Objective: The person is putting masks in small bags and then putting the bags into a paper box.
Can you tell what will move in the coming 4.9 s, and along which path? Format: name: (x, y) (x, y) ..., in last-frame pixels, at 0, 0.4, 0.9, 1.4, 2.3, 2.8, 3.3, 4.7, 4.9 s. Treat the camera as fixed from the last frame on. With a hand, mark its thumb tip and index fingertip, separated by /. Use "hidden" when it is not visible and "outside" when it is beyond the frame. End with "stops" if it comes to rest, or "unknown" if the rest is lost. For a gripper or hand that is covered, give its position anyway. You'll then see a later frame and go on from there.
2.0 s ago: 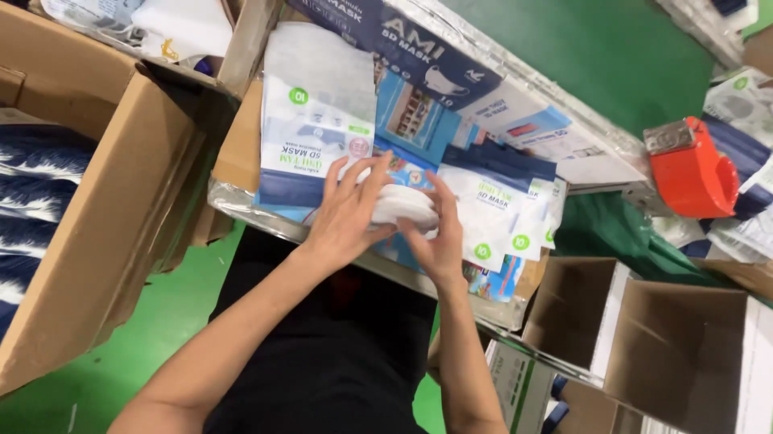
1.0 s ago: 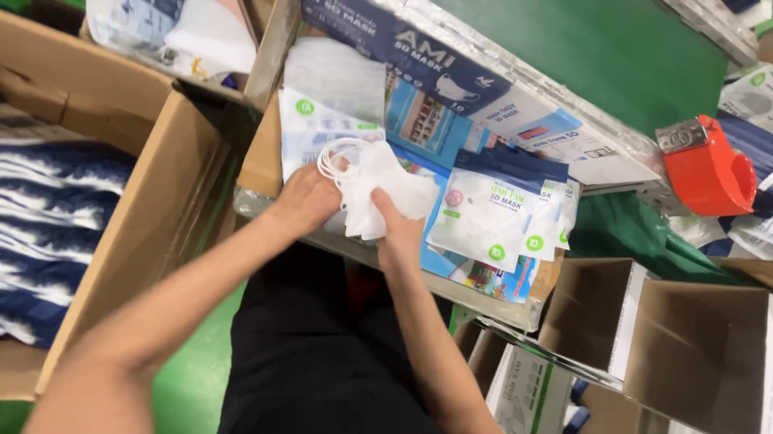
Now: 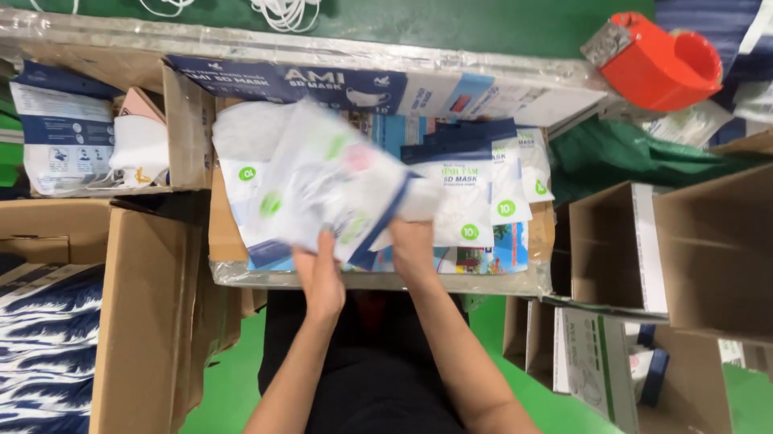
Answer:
stack of white masks: (405, 203) (381, 190) hidden hidden hidden hidden hidden hidden hidden
stack of filled mask bags: (477, 183) (477, 183) (477, 183) (477, 183) (463, 136) (498, 149) (470, 155) (676, 392) (618, 375)
white and navy mask bag: (332, 183) (332, 169) (403, 260) (412, 230) (460, 212) (485, 192) (480, 194) (685, 387) (626, 371)
left hand: (334, 234)/(299, 212) (364, 239)/(364, 232) (388, 262)/(394, 247) (356, 209)/(358, 203) (436, 174)/(389, 143) (454, 196)/(433, 147) (420, 213)/(402, 180) (597, 383)/(628, 379) (596, 384)/(625, 380)
right hand: (386, 208)/(387, 190) (368, 219)/(361, 217) (382, 277)/(375, 256) (442, 235)/(426, 230) (460, 182)/(525, 135) (476, 210)/(562, 152) (495, 257)/(556, 157) (690, 409)/(675, 395) (624, 373)/(618, 369)

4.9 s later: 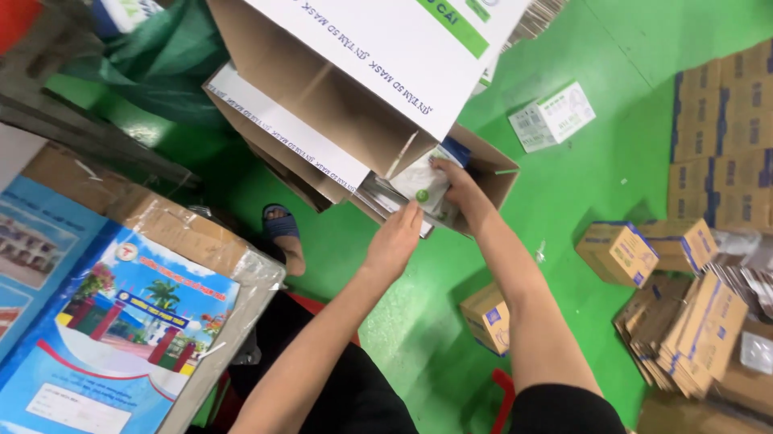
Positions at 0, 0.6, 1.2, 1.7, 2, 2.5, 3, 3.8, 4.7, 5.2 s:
white and navy mask bag: (425, 176) (416, 184) (402, 196) stops
left hand: (406, 233)/(419, 206) (284, 303)/(282, 274) outside outside (57, 431)/outside outside outside outside outside unknown
right hand: (435, 162)/(431, 160) (396, 190)/(376, 152) (149, 336)/(86, 318) outside outside outside outside outside outside outside

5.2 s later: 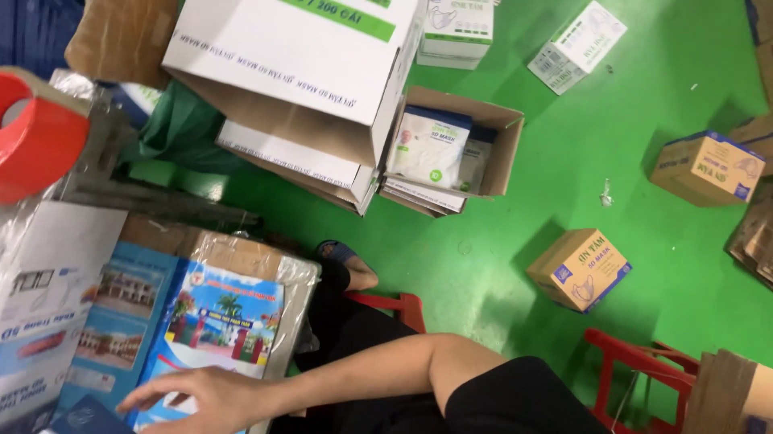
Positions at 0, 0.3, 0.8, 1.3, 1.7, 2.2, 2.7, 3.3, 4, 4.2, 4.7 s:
white and navy mask bag: (87, 418) outside (189, 416) (181, 314) (169, 290) stops
right hand: outside/(142, 423) outside (156, 370)/(148, 362) (135, 306)/(84, 287) (128, 392)/(77, 393) outside/(120, 430) (211, 388)/(199, 374) outside/(155, 431) outside/(144, 410) outside/(172, 422) outside

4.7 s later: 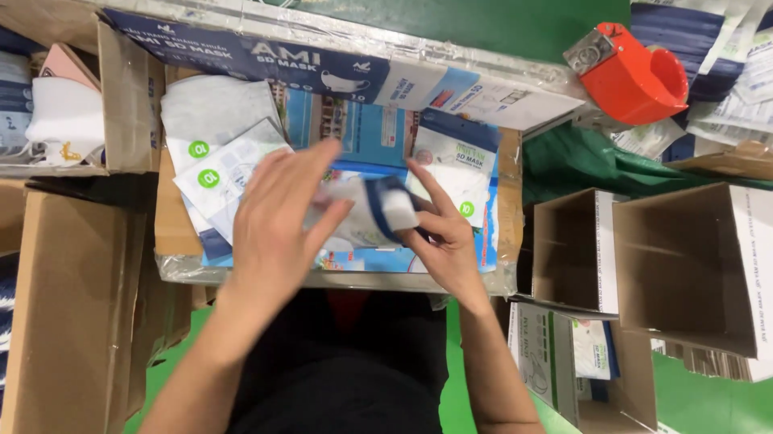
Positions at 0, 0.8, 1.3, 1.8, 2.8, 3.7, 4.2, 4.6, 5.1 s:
stack of white masks: hidden outside (362, 21) (369, 219) (342, 211) (360, 202) (382, 198) hidden hidden
white and navy mask bag: (362, 211) (411, 196) (448, 172) (450, 164) stops
white and navy mask bag: (230, 181) (230, 181) (230, 181) (230, 181) (230, 189) (272, 171) (333, 202) (354, 217) (373, 218)
left hand: (352, 207)/(345, 164) (399, 127)/(384, 96) (341, 27)/outside (368, 254)/(349, 172) (284, 237)/(286, 219) (320, 209)/(326, 210) (341, 247)/(344, 220) (344, 213)/(344, 205) (355, 173)/(350, 160)
right hand: (399, 226)/(393, 209) (445, 202)/(466, 164) (459, 155)/(505, 105) (370, 236)/(391, 178) (366, 213)/(371, 189) (357, 206)/(363, 187) (388, 208)/(383, 189) (375, 231)/(370, 221) (422, 195)/(449, 149)

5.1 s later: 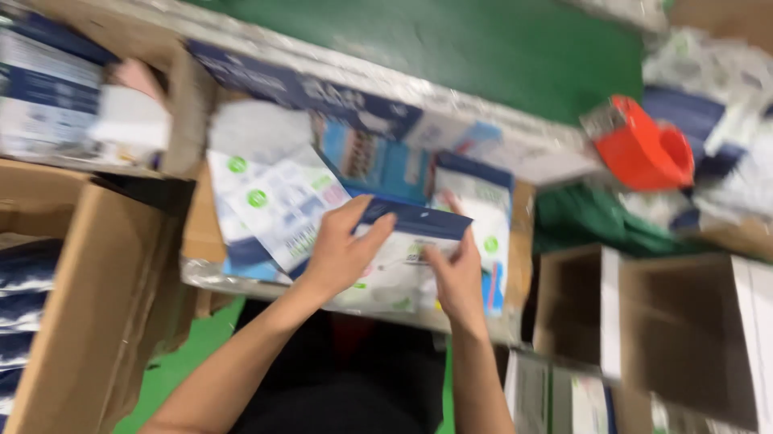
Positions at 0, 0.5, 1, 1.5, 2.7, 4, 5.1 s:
stack of white masks: hidden outside (385, 248) (384, 274) (404, 263) hidden hidden
white and navy mask bag: (399, 256) (466, 226) (466, 226) (466, 226) (466, 226) (466, 226) hidden
white and navy mask bag: (294, 211) (294, 211) (294, 211) (294, 211) (371, 199) (403, 278) (468, 229)
left hand: (387, 214)/(383, 202) outside (375, 282)/(349, 190) (362, 282)/(373, 246) (358, 274)/(342, 263) (379, 268)/(386, 252) outside
right hand: (441, 240)/(469, 202) (492, 232)/(519, 205) (399, 259)/(419, 220) (390, 287)/(389, 266) (395, 247)/(410, 230) (402, 282)/(390, 264) (479, 237)/(526, 213)

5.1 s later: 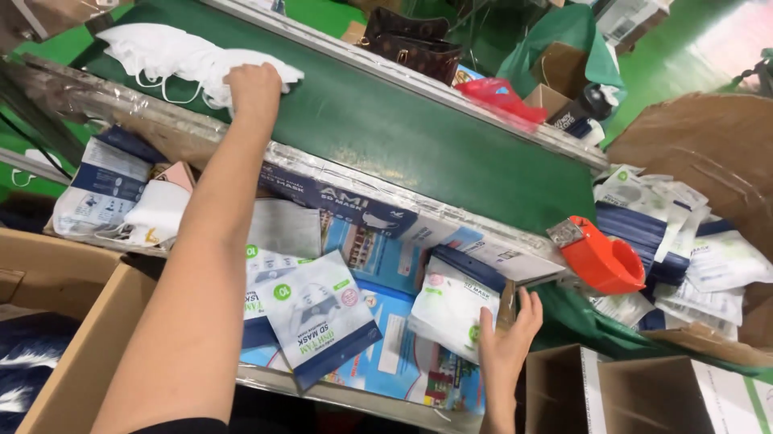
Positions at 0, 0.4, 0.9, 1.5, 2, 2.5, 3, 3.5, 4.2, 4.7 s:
stack of white masks: (251, 75) (413, 284) (400, 342) (451, 339) (388, 325) (412, 328) (409, 304) hidden hidden hidden
white and navy mask bag: (457, 301) (457, 301) (457, 301) (457, 301) (457, 301) (457, 301) (457, 301) (457, 301) (434, 274) (498, 429)
white and navy mask bag: (320, 317) (320, 317) (320, 317) (335, 297) (331, 289) (380, 288) (368, 297) (388, 330) (500, 299) outside
left hand: (274, 91)/(266, 66) (390, 300)/(409, 266) (379, 365)/(398, 302) (355, 343)/(356, 329) (353, 334)/(354, 319) (348, 330)/(325, 310) (396, 397)/(403, 382) (345, 316)/(347, 306) (436, 270)/(426, 258) outside/(493, 413)
right hand: (486, 307)/(527, 285) (421, 296)/(443, 262) (378, 366)/(431, 305) (430, 356)/(439, 343) (378, 336)/(384, 319) (394, 322)/(404, 304) (399, 323)/(400, 304) (405, 341)/(401, 332) (480, 313)/(505, 300) outside

